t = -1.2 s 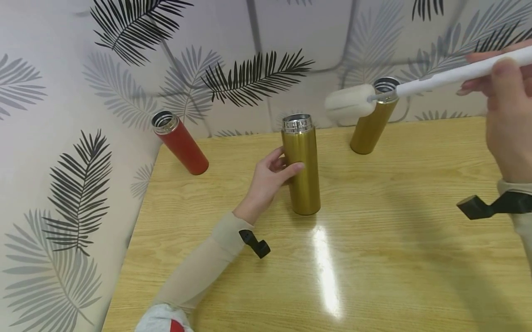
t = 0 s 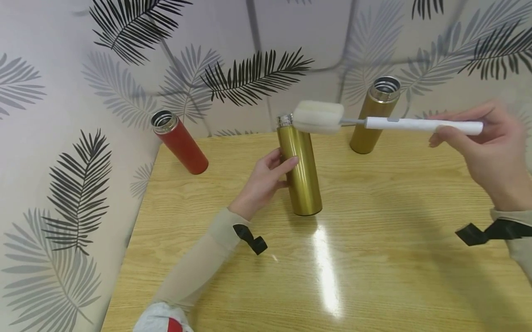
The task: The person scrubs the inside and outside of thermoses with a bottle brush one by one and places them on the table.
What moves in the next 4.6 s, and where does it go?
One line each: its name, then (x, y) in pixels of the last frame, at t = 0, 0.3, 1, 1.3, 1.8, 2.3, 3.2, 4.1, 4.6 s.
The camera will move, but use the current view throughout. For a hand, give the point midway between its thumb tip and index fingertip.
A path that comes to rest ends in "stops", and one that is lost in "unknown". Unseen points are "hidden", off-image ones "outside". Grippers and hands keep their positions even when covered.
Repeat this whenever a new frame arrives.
white sponge bottle brush: (394, 123) (391, 132) (382, 138) (382, 140) (375, 157) (372, 179) (377, 150) (375, 141) (368, 162)
gold thermos: (301, 166) (301, 165) (304, 165) (306, 165) (302, 160) (290, 147) (302, 163) (302, 166) (295, 157)
left hand: (294, 154) (293, 153) (294, 152) (295, 152) (289, 147) (281, 138) (291, 149) (297, 152) (287, 148)
right hand: (429, 129) (417, 138) (388, 146) (384, 148) (377, 163) (375, 181) (379, 155) (377, 149) (370, 168)

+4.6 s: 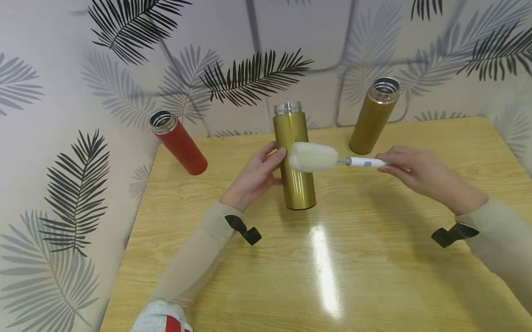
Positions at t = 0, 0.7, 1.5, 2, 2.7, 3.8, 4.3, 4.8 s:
white sponge bottle brush: (367, 162) (365, 179) (370, 149) (377, 135) (366, 153) (364, 167) (372, 150) (379, 135)
gold thermos: (294, 158) (286, 145) (297, 159) (299, 164) (293, 153) (288, 146) (297, 160) (300, 165)
left hand: (287, 149) (276, 139) (291, 151) (297, 155) (287, 146) (277, 143) (292, 152) (296, 156)
right hand: (370, 169) (368, 178) (374, 154) (381, 143) (370, 161) (369, 169) (376, 155) (381, 145)

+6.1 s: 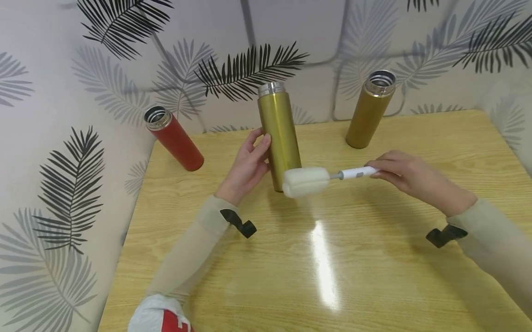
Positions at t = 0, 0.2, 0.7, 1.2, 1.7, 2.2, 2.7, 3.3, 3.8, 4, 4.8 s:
white sponge bottle brush: (358, 172) (359, 167) (366, 148) (373, 133) (363, 151) (357, 178) (359, 172) (364, 154) (366, 143) (365, 146) (361, 171)
gold thermos: (280, 138) (285, 141) (292, 154) (292, 161) (290, 155) (284, 145) (286, 145) (293, 157) (294, 161) (293, 159) (286, 144)
left hand: (271, 136) (274, 138) (281, 147) (289, 153) (284, 148) (277, 142) (277, 143) (284, 149) (288, 153) (288, 151) (279, 142)
right hand: (363, 173) (364, 167) (369, 153) (376, 141) (367, 159) (362, 179) (364, 173) (367, 158) (369, 152) (366, 156) (364, 173)

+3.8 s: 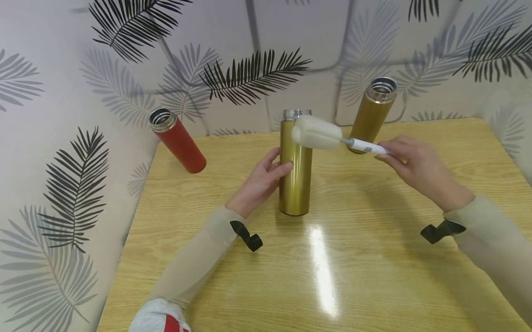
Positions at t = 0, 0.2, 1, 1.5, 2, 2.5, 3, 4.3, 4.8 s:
white sponge bottle brush: (367, 148) (366, 151) (362, 175) (363, 175) (373, 156) (377, 149) (358, 172) (346, 172) (344, 169)
gold thermos: (296, 164) (296, 163) (288, 147) (289, 148) (297, 162) (282, 148) (275, 137) (272, 131) (281, 131)
left hand: (291, 156) (290, 154) (281, 145) (280, 146) (291, 158) (281, 149) (275, 141) (275, 137) (281, 140)
right hand: (370, 156) (368, 160) (365, 177) (368, 177) (376, 163) (382, 160) (365, 173) (356, 175) (352, 172)

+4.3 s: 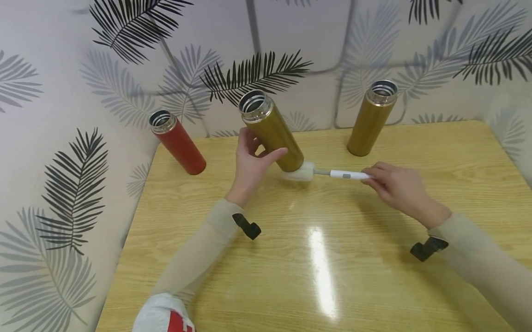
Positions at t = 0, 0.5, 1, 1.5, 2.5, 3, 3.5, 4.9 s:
white sponge bottle brush: (347, 174) (344, 172) (352, 176) (360, 177) (360, 182) (359, 182) (359, 183) (408, 159)
gold thermos: (273, 133) (282, 133) (256, 133) (225, 136) (217, 137) stops
left hand: (275, 139) (281, 141) (258, 137) (231, 138) (221, 139) (223, 149) (233, 156) (284, 145)
right hand: (356, 177) (353, 175) (358, 178) (366, 180) (367, 184) (365, 185) (366, 183) (413, 164)

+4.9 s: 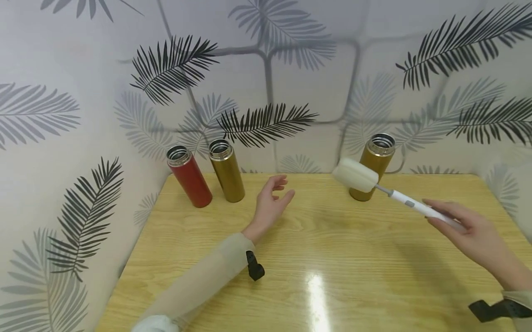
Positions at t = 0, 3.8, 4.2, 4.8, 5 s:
white sponge bottle brush: (409, 202) hidden hidden (434, 183) (433, 183)
gold thermos: (372, 167) (327, 186) (312, 197) (304, 208) (303, 209)
left hand: (290, 181) (328, 175) (313, 187) (305, 197) (305, 199)

